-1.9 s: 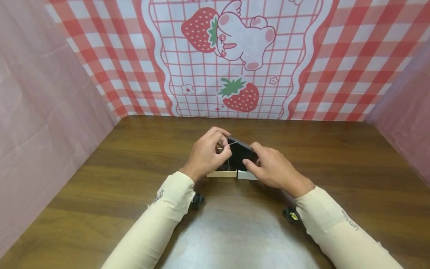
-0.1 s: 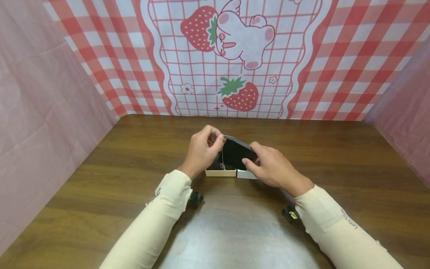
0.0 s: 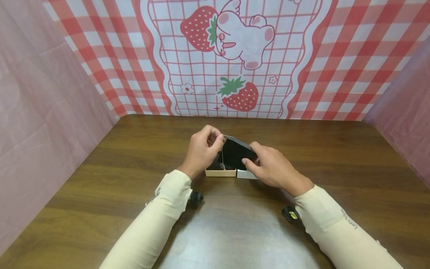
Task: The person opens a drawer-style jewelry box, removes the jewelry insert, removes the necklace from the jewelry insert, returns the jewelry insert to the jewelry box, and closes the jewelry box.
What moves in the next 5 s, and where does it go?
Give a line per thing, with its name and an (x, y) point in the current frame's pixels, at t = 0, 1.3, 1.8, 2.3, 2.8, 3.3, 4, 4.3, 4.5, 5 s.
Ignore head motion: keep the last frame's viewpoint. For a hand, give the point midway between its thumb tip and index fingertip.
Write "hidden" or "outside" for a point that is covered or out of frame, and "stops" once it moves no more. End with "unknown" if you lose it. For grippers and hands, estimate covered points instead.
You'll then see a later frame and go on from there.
thin silver necklace: (223, 160) (220, 160) (219, 159) (216, 158) (214, 159) (209, 157) (199, 153) (198, 151) (195, 152) (192, 152)
left hand: (225, 137) (222, 134) (219, 134) (218, 135) (216, 134) (212, 129) (203, 125) (199, 123) (197, 122) (192, 123)

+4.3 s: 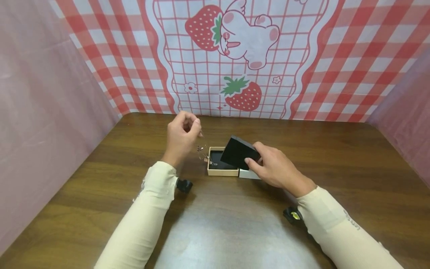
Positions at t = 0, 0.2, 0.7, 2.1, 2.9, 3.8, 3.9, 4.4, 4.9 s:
thin silver necklace: (201, 150) (198, 151) (195, 151) (191, 151) (187, 155) stops
left hand: (203, 122) (200, 122) (195, 122) (187, 125) (186, 124) (191, 128) (191, 128) (195, 131) (198, 134)

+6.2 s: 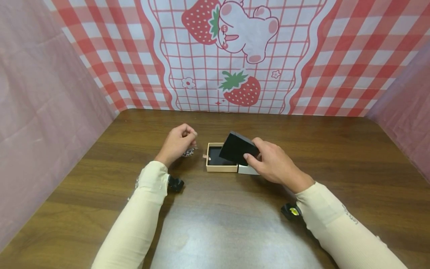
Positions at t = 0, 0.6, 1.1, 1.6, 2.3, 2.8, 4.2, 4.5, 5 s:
left hand: (200, 135) (199, 136) (199, 137) (199, 137) (200, 137) (203, 137) (218, 137) (222, 138) (227, 142)

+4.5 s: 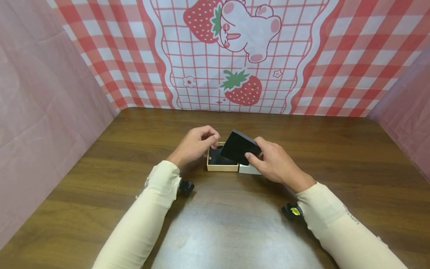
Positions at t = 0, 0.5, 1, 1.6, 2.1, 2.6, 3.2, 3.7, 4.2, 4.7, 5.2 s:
black foam jewelry insert: (241, 148) (241, 147) (241, 147) (241, 147) (240, 148) (239, 149) (238, 149) (237, 149) (230, 146) (229, 146) (226, 144)
left hand: (223, 138) (228, 142) (230, 142) (234, 143) (235, 145) (234, 148) (230, 149) (228, 149) (222, 145) (221, 145) (218, 143)

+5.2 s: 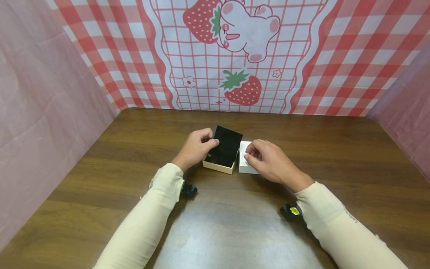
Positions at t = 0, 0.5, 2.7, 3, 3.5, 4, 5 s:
black foam jewelry insert: (226, 144) (224, 143) (217, 145) (217, 145) (219, 147) (220, 148) (222, 152)

